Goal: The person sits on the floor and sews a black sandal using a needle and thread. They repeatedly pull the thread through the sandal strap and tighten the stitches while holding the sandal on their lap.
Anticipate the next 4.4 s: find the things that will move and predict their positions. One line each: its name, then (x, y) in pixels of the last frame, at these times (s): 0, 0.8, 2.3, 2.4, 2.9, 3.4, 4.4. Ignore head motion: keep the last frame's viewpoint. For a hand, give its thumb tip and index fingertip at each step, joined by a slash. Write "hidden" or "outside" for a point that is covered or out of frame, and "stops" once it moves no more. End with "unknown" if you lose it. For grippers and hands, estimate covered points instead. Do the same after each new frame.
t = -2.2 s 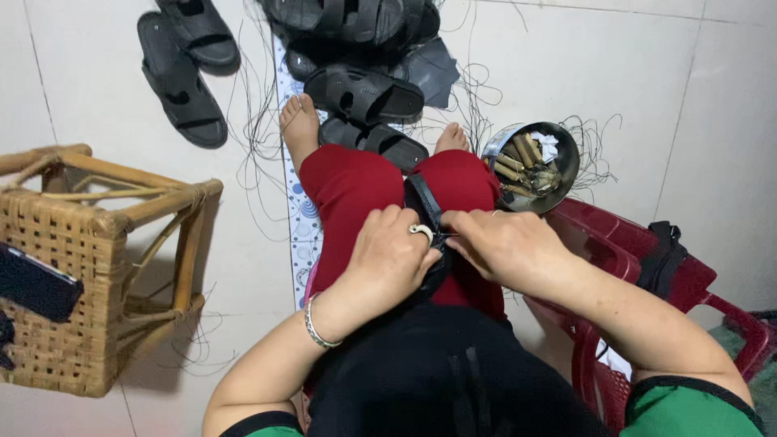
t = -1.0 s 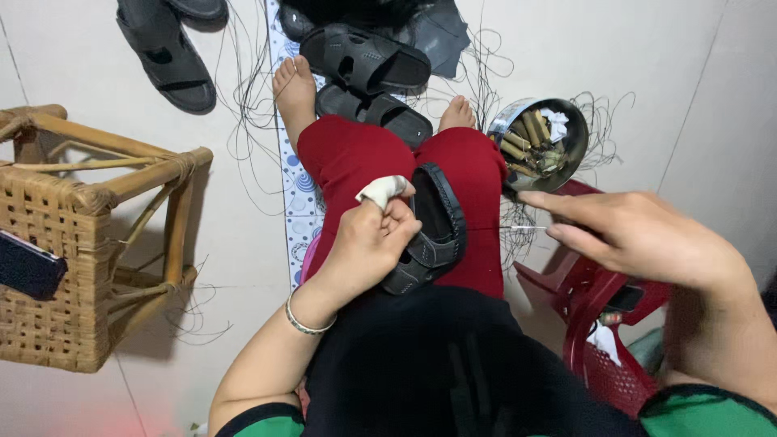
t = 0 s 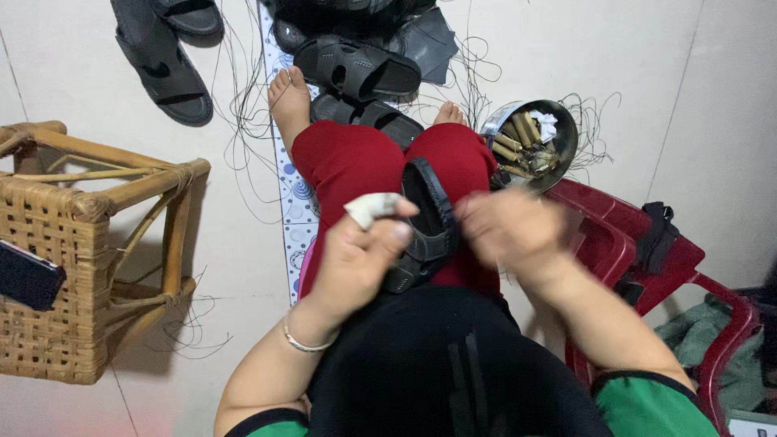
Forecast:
wooden-handled sewing awl: (512, 231) (507, 218) (494, 206) (492, 202) (470, 211) (481, 209) (501, 205)
black sewing thread: (437, 218) (356, 182) hidden hidden (433, 215) (442, 223) (445, 212)
left hand: (405, 233)/(409, 208) (201, 98)/(241, 95) (443, 191)/(434, 168) (444, 192)/(433, 171) (449, 225)/(419, 220) (431, 236)/(419, 239) (420, 203)/(427, 174)
right hand: (477, 206)/(485, 203) (479, 208)/(471, 227) (517, 229)/(468, 198) (510, 217)/(472, 198) (462, 216)/(461, 194) (467, 211)/(464, 198) (521, 218)/(465, 198)

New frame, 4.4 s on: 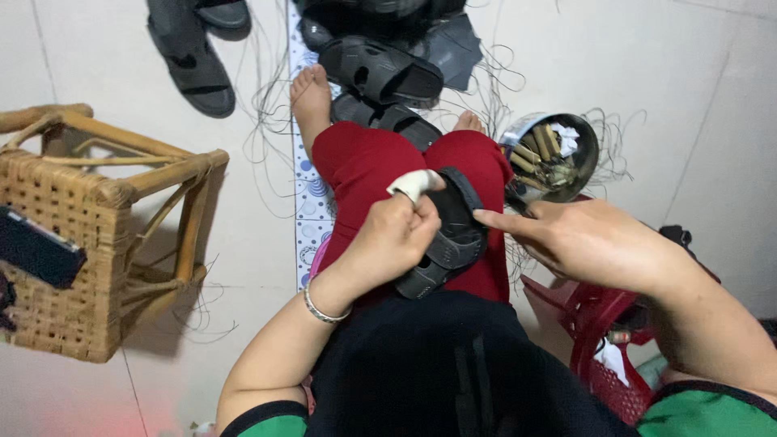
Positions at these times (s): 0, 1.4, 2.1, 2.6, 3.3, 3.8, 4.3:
wooden-handled sewing awl: (516, 222) hidden (518, 211) (529, 200) (510, 221) hidden hidden
black sewing thread: (459, 226) (495, 229) (380, 192) (436, 236) hidden hidden hidden
left hand: (434, 216)/(443, 187) (389, 269)/(367, 280) (230, 99)/(269, 112) (406, 239)/(405, 222) (450, 208)/(461, 174) (460, 199)/(444, 189) (460, 243)/(434, 247)

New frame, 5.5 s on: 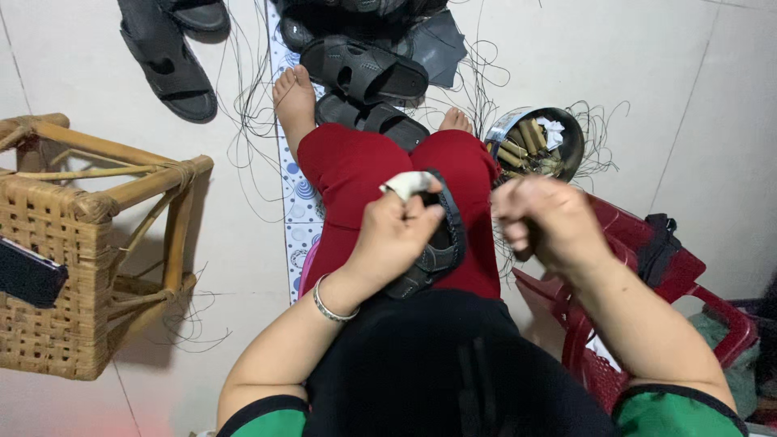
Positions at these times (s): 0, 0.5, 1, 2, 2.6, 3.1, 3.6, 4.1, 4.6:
wooden-handled sewing awl: (522, 233) (531, 244) (521, 232) (504, 210) (495, 215) (497, 213) (467, 218) (473, 219) (552, 209)
black sewing thread: (475, 225) (476, 236) (449, 225) (394, 191) (330, 219) (355, 219) (390, 219) (443, 220) (483, 213)
left hand: (439, 215)/(437, 188) (423, 202)/(426, 190) (427, 234)/(427, 216) (300, 111)/(327, 128) (194, 191)/(178, 203) (461, 239)/(430, 166) (460, 240)/(432, 169) (436, 243)/(438, 231) (425, 216)/(429, 184)
right hand: (522, 190)/(515, 219) (518, 206)/(521, 238) (497, 208)/(484, 200) (492, 165)/(493, 191) (510, 231)/(472, 201) (532, 221)/(466, 208) (466, 226)/(464, 212) (468, 229)/(462, 206) (562, 230)/(516, 195)

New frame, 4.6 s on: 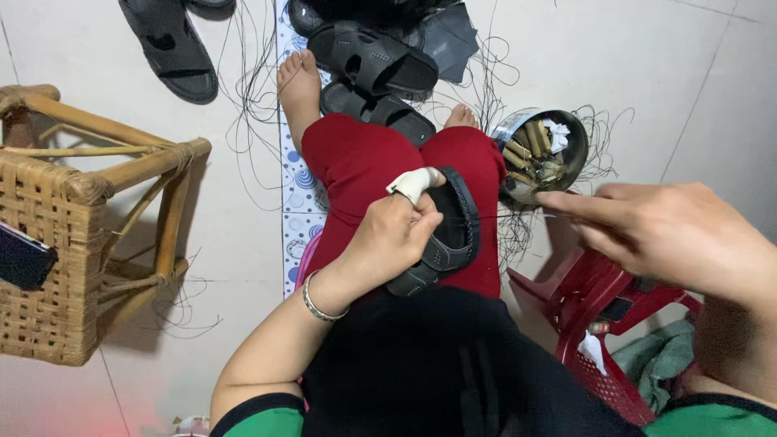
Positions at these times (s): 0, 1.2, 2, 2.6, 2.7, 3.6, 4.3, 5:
wooden-handled sewing awl: (566, 216) hidden (513, 212) (505, 214) (497, 221) (468, 214) (478, 217) (526, 222)
black sewing thread: (495, 216) (490, 225) (394, 191) (331, 211) (330, 215) hidden (448, 217) (480, 210)
left hand: (437, 216)/(443, 184) (392, 261)/(354, 274) (256, 110)/(299, 121) (203, 174)/(202, 189) (218, 185)/(193, 191) (471, 240)/(450, 165) (446, 219)/(438, 219) (452, 215)/(456, 186)
right hand: (574, 238)/(529, 200) (772, 89)/(775, 90) (505, 170)/(499, 203) (512, 231)/(479, 201) (513, 230)/(472, 209) (475, 218)/(472, 202) (478, 224)/(475, 208) (502, 205)/(496, 226)

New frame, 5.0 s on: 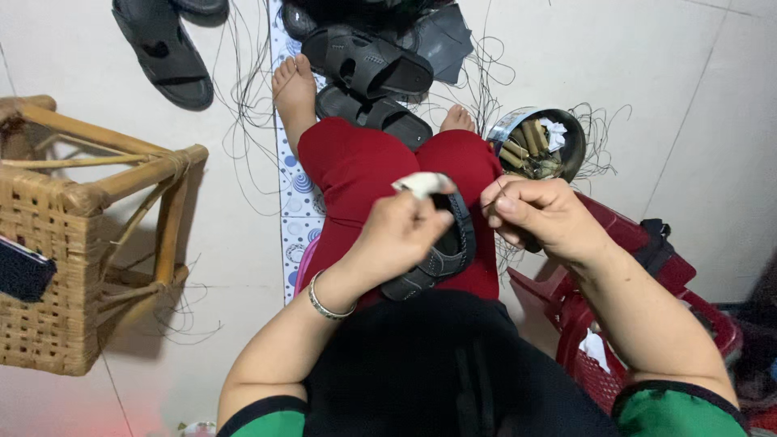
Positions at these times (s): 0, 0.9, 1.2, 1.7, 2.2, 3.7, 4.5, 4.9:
black sandal: (439, 242) (432, 239) (432, 239) (432, 239) (432, 239) (442, 263) (430, 237) (433, 243)
wooden-handled sewing awl: (520, 225) (528, 237) (526, 245) hidden hidden (501, 282) (560, 234) (508, 258)
black sewing thread: (474, 212) (452, 220) (479, 236) (487, 191) (426, 208) (303, 248) (357, 239) hidden
left hand: (446, 218)/(449, 189) (406, 180)/(414, 167) (405, 197)/(408, 181) (409, 239)/(415, 234) (333, 214)/(381, 177) (163, 281)/(196, 293) (293, 231)/(277, 217) (448, 240)/(456, 198)
right hand: (495, 208)/(489, 229) (482, 251)/(482, 223) (502, 236)/(491, 250) (635, 110)/(617, 115) (475, 230)/(461, 207) (482, 259)/(485, 236) (549, 245)/(557, 203) (514, 272)/(482, 251)

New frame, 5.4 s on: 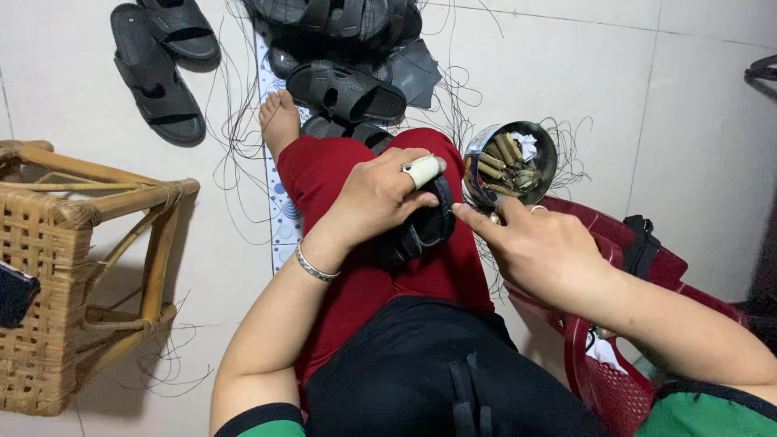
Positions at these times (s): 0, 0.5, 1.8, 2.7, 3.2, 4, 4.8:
wooden-handled sewing awl: (490, 217) (459, 210) (525, 208) (530, 224) hidden hidden (488, 205)
black sewing thread: hidden hidden (465, 213) (462, 220) (419, 241) (499, 202) (440, 223)
left hand: (440, 200)/(431, 170) (431, 194)/(423, 164) (426, 220)/(418, 172) (375, 203)/(372, 185) (411, 270)/(407, 236) (200, 209)/(184, 192) (417, 225)/(388, 246)
right hand: (505, 231)/(465, 214) (462, 220)/(458, 211) (509, 235)/(490, 203) (515, 225)/(505, 221) (447, 256)/(426, 241) unknown

